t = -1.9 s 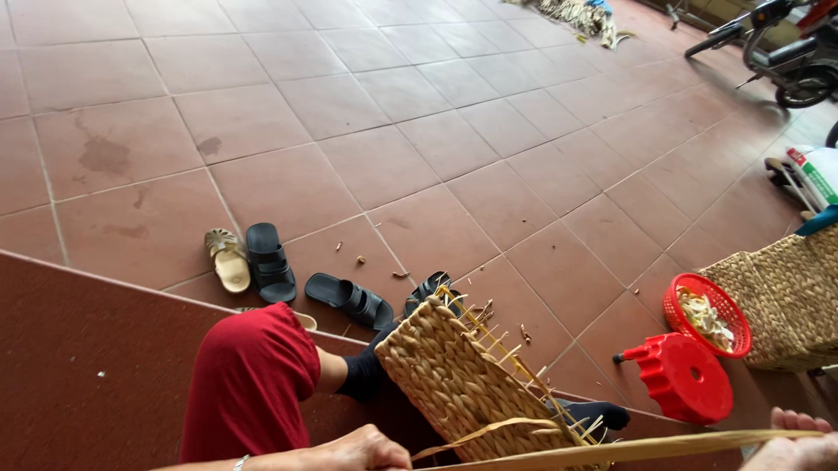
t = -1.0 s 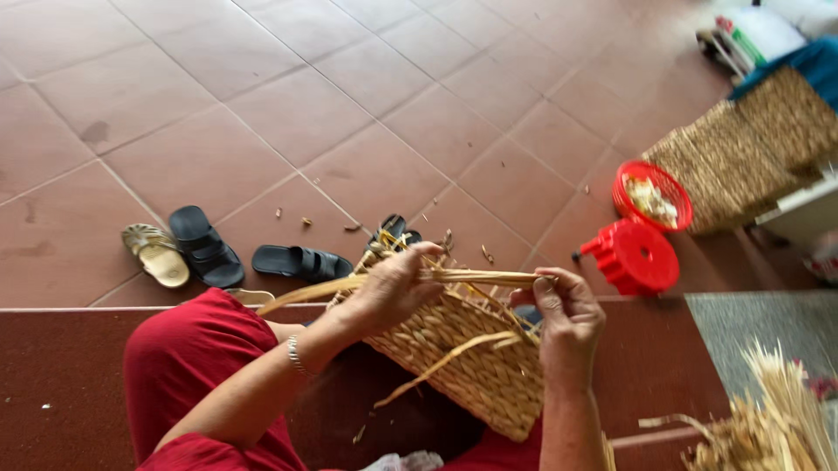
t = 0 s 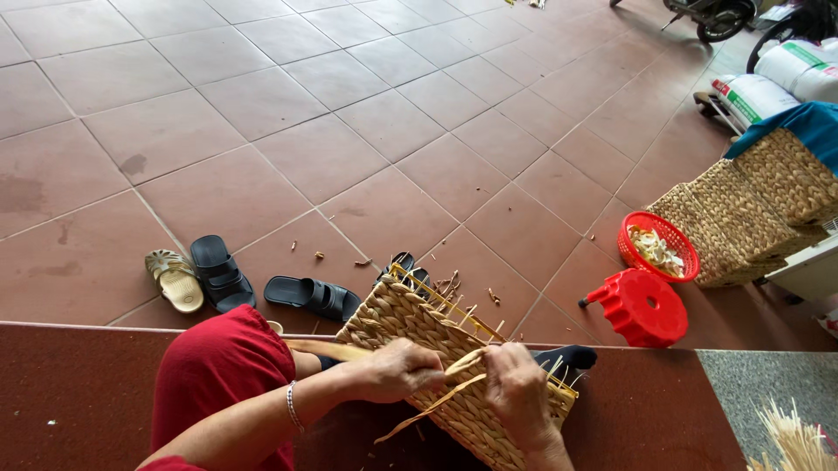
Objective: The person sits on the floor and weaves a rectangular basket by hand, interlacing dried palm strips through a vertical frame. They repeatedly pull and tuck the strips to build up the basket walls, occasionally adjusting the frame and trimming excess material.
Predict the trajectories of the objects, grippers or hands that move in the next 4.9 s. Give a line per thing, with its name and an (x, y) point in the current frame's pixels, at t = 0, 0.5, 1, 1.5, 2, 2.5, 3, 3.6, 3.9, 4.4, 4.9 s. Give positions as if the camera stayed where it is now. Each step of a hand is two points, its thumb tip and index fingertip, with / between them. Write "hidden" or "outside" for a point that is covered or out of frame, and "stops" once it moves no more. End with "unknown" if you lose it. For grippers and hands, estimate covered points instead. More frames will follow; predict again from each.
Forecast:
dried palm strip: (393, 362) (392, 322) (431, 357) (454, 383) (385, 371) (461, 342) (471, 354) (489, 343) (473, 347) (496, 366) (531, 428)
left hand: (437, 368)/(437, 373) (425, 344)/(439, 330) (441, 370)/(438, 353) (450, 399)/(450, 375) (466, 379)/(467, 360) (467, 349)/(468, 335) (464, 369)/(453, 362) (488, 352)/(481, 350) (486, 348)/(484, 345) (491, 381)/(485, 394) (462, 452)/(444, 470)
right hand: (485, 355)/(487, 353) (466, 371)/(470, 364) (465, 377)/(468, 363) (466, 383)/(467, 373) (471, 363)/(473, 355) (482, 346)/(482, 334) (541, 317)/(530, 326) (508, 333)/(498, 327) (499, 332)/(488, 324) (531, 338)/(507, 338) (678, 376)/(654, 372)

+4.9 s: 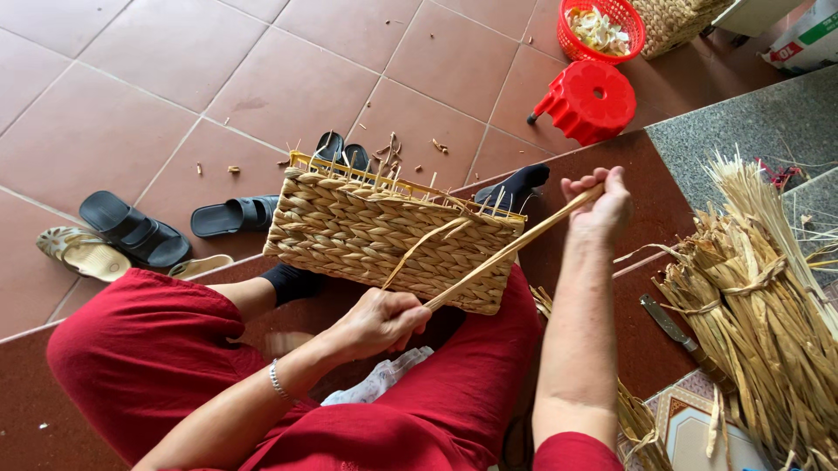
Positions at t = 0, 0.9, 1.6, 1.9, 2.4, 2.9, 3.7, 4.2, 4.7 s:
dried palm strip: (491, 262) (373, 228) (344, 221) (338, 214) (334, 214) (329, 219) (323, 228) (315, 252) (309, 259)
left hand: (429, 308)/(419, 328) (352, 239)/(365, 209) (441, 213)/(438, 209) (462, 228)/(459, 220) (458, 236)/(450, 222) (435, 234)/(436, 226) (443, 208)/(440, 208) (412, 209)/(423, 197) (395, 232)/(394, 232)
right hand: (624, 161)/(600, 166) (472, 230)/(472, 231) (468, 219)/(471, 216) (469, 236)/(472, 233) (468, 214)/(473, 207) (458, 228)/(453, 211) (460, 215)/(459, 210) (446, 220)/(444, 216) (445, 210)/(452, 217)

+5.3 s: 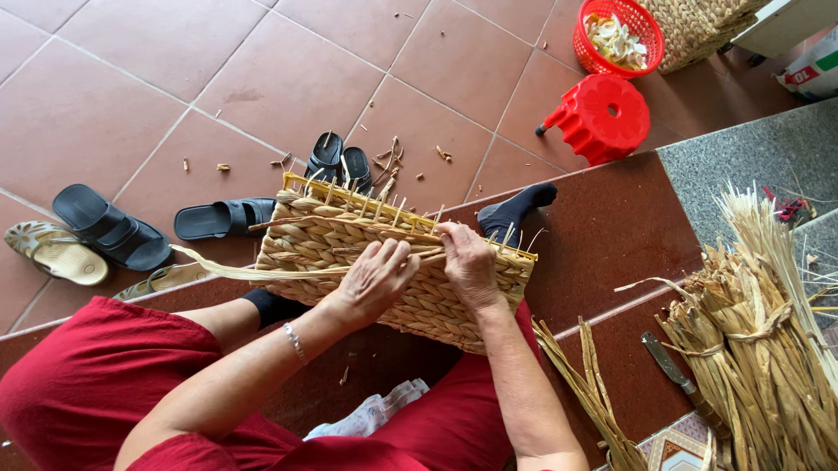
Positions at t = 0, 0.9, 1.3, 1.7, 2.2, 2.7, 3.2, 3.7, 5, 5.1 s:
dried palm strip: (308, 273) (364, 188) (345, 165) (324, 192) (295, 248) (312, 243) (307, 242) (316, 240) (350, 237) (349, 238)
left hand: (399, 277)/(409, 260) (417, 235)/(420, 229) (426, 233)/(422, 237) (402, 233)/(408, 223) (366, 242)/(371, 239) (368, 261)/(375, 249) (384, 234)/(388, 223) (410, 248)/(428, 232) (424, 247)/(433, 251) (422, 239)/(426, 243)
right hand: (444, 235)/(441, 230) (451, 240)/(446, 233) (450, 234)/(446, 230) (432, 239)/(428, 236) (432, 229)/(439, 234) (431, 245)/(423, 228) (422, 241)/(423, 235) (424, 258)/(426, 251) (415, 256)/(429, 254) (419, 250)/(433, 251)

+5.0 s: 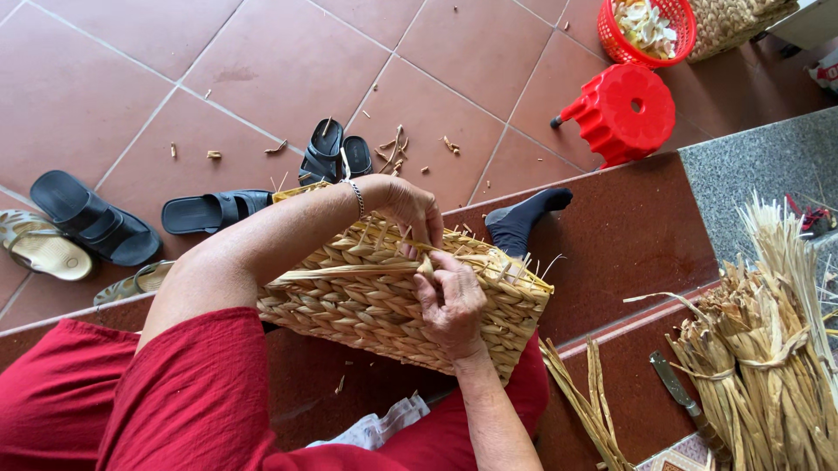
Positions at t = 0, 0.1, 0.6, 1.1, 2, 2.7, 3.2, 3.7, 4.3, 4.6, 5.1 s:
dried palm strip: (347, 271) (346, 271) (334, 278) (334, 278) (334, 278) (334, 278) (296, 295) (264, 309) (339, 283) stops
left hand: (427, 258)/(437, 262) (425, 249)/(430, 251) (384, 221)/(387, 208) (407, 235)/(408, 235) (365, 249)/(361, 245) (369, 224)/(364, 220) (409, 243)/(395, 252) (364, 266)/(360, 267) (291, 233)/(273, 203) (279, 239)/(268, 231) (283, 274)/(248, 248)
right hand: (418, 274)/(433, 273) (423, 268)/(438, 270) (479, 271)/(485, 268) (470, 277)/(483, 245) (461, 279)/(456, 263) (523, 243)/(522, 237) (519, 245)/(517, 237) (502, 256)/(518, 274) (530, 294)/(535, 270) (529, 267)/(522, 251) (532, 245)/(518, 239)

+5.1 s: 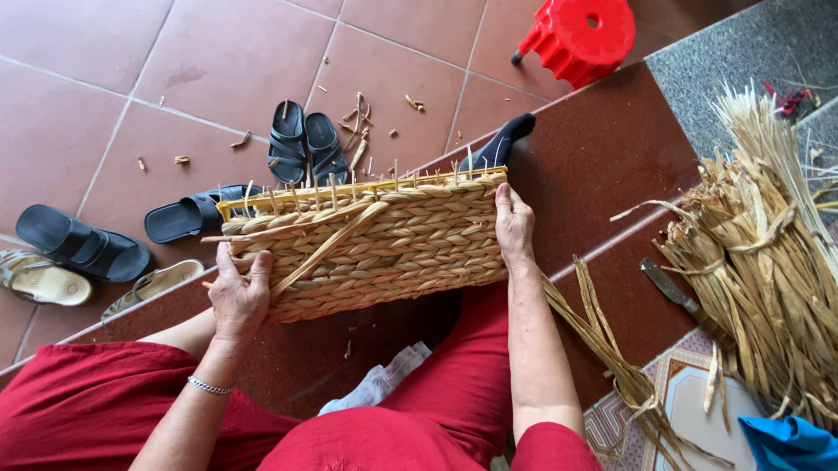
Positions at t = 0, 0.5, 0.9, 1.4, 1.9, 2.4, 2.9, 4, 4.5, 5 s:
rectangular woven basket: (371, 246) (362, 241) (345, 236) (345, 232) (374, 239) (374, 239) (374, 239) (379, 230) stops
dried palm strip: (325, 247) (325, 247) (325, 247) (325, 247) (325, 247) (325, 247) (325, 247) (268, 286) (243, 234) (269, 246)
dried palm strip: hidden hidden (599, 337) (611, 341) (572, 305) (483, 298) (132, 198) (281, 217) (251, 185) (281, 125)
left hand: (267, 254)/(229, 237) (241, 245)/(219, 227) (231, 238)/(216, 220) (226, 236)/(202, 216) (398, 332)/(401, 318) (418, 249)/(433, 247) (143, 228)/(126, 216) (337, 245)/(333, 230) (332, 212)/(339, 194) (369, 177)/(366, 182)
right hand: (502, 179)/(491, 177) (540, 220)/(528, 216) (549, 302)/(558, 294) (580, 295)/(583, 294) (578, 325)/(584, 321) (551, 344)/(558, 341) (534, 279)/(537, 272) (384, 183)/(379, 180) (387, 199)/(379, 187) (394, 188)/(386, 181)

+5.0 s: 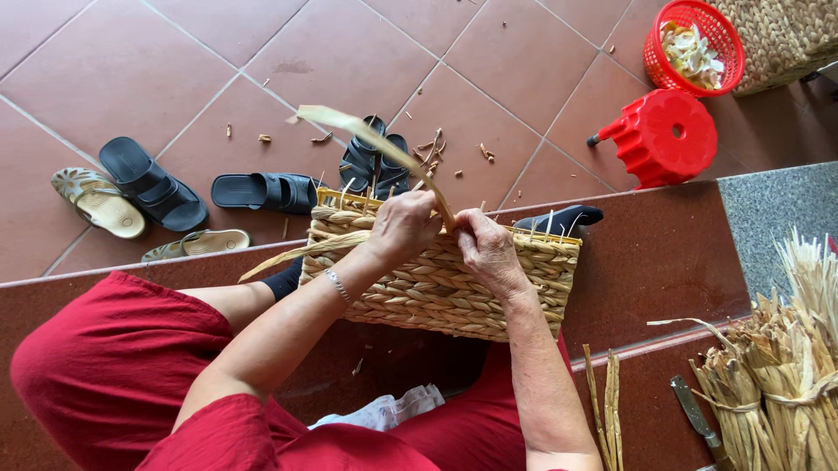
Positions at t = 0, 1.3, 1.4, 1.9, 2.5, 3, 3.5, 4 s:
dried palm strip: (327, 245) (316, 228) (303, 222) (321, 225) (317, 274) (296, 267) (314, 239) (334, 168)
dried palm strip: (380, 141) (304, 261) (298, 242) (316, 240) (327, 222) (392, 240) (371, 223) (310, 244)
left hand: (439, 211)/(434, 214) (379, 244)/(383, 236) (381, 235)/(387, 224) (419, 219)/(419, 209) (405, 254)/(418, 243) (367, 252)/(373, 242) (364, 259)/(364, 247) (394, 236)/(404, 220)
right hand: (460, 229)/(456, 221) (438, 241)/(433, 223) (434, 238)/(429, 223) (441, 227)/(439, 217) (424, 227)/(424, 221) (422, 220)/(431, 224) (417, 216)/(411, 213) (423, 223)/(419, 216)

